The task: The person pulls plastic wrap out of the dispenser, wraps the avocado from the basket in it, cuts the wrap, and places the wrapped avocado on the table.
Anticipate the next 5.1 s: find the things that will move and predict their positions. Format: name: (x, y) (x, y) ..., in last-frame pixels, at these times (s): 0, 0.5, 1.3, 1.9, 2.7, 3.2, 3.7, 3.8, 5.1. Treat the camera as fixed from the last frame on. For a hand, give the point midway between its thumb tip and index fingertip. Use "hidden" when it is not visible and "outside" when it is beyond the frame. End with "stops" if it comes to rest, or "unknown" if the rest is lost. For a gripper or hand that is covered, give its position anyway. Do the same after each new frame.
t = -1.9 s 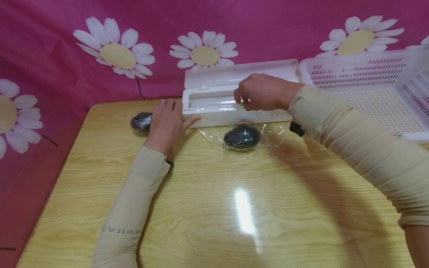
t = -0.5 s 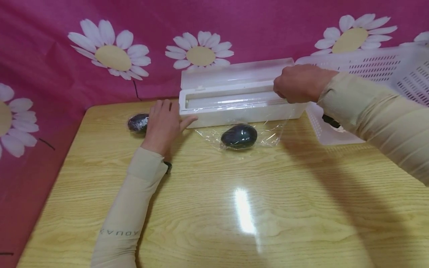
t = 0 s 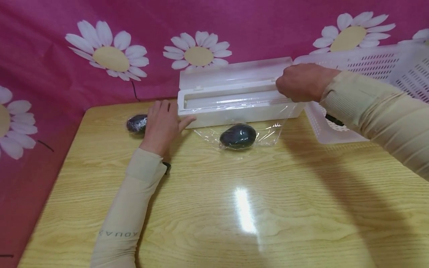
left hand: (188, 118) (188, 117) (189, 114) (196, 136) (211, 134) (220, 135) (222, 133) (223, 134) (235, 128)
right hand: (292, 95) (289, 97) (269, 135) (281, 127) (267, 126) (262, 134) (266, 125) (266, 123) (241, 121)

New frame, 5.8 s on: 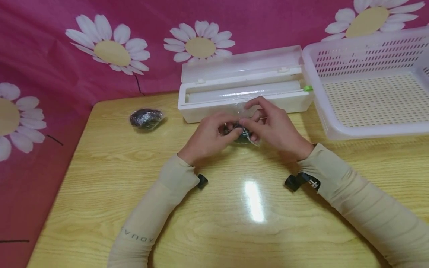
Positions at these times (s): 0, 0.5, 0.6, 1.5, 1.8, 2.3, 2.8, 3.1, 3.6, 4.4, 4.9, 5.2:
right hand: (244, 117) (249, 116) (254, 113) (240, 126) (238, 132) (243, 127) (244, 128) (248, 124) (248, 135) (252, 135) (242, 127) (241, 129)

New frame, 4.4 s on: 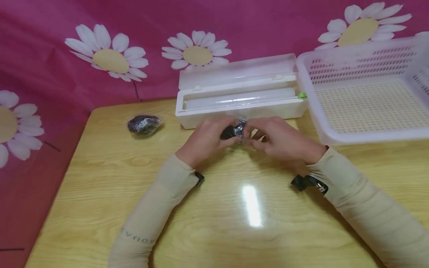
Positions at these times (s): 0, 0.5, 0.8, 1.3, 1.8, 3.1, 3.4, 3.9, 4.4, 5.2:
dark avocado: (234, 130) (235, 130) (235, 132) (235, 132) (235, 132) (234, 132) (234, 132) (233, 132) (232, 133) (200, 139)
clear plastic wrap sheet: (237, 130) (236, 130) (235, 132) (235, 132) (235, 131) (234, 132) (234, 132) (234, 132) (233, 133) (202, 139)
left hand: (242, 133) (239, 128) (233, 131) (224, 134) (227, 131) (238, 131) (238, 131) (238, 133) (234, 134) (204, 139)
right hand: (248, 140) (238, 132) (237, 134) (237, 135) (237, 136) (238, 132) (239, 133) (239, 134) (236, 135) (205, 141)

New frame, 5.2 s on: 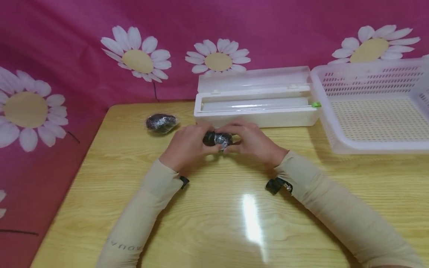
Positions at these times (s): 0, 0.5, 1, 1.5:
dark avocado: (217, 139) (198, 141) (178, 142) (163, 143)
clear plastic wrap sheet: (219, 140) (200, 142) (179, 143) (165, 144)
left hand: (221, 140) (201, 142) (183, 144) (167, 144)
right hand: (222, 141) (202, 143) (183, 144) (168, 144)

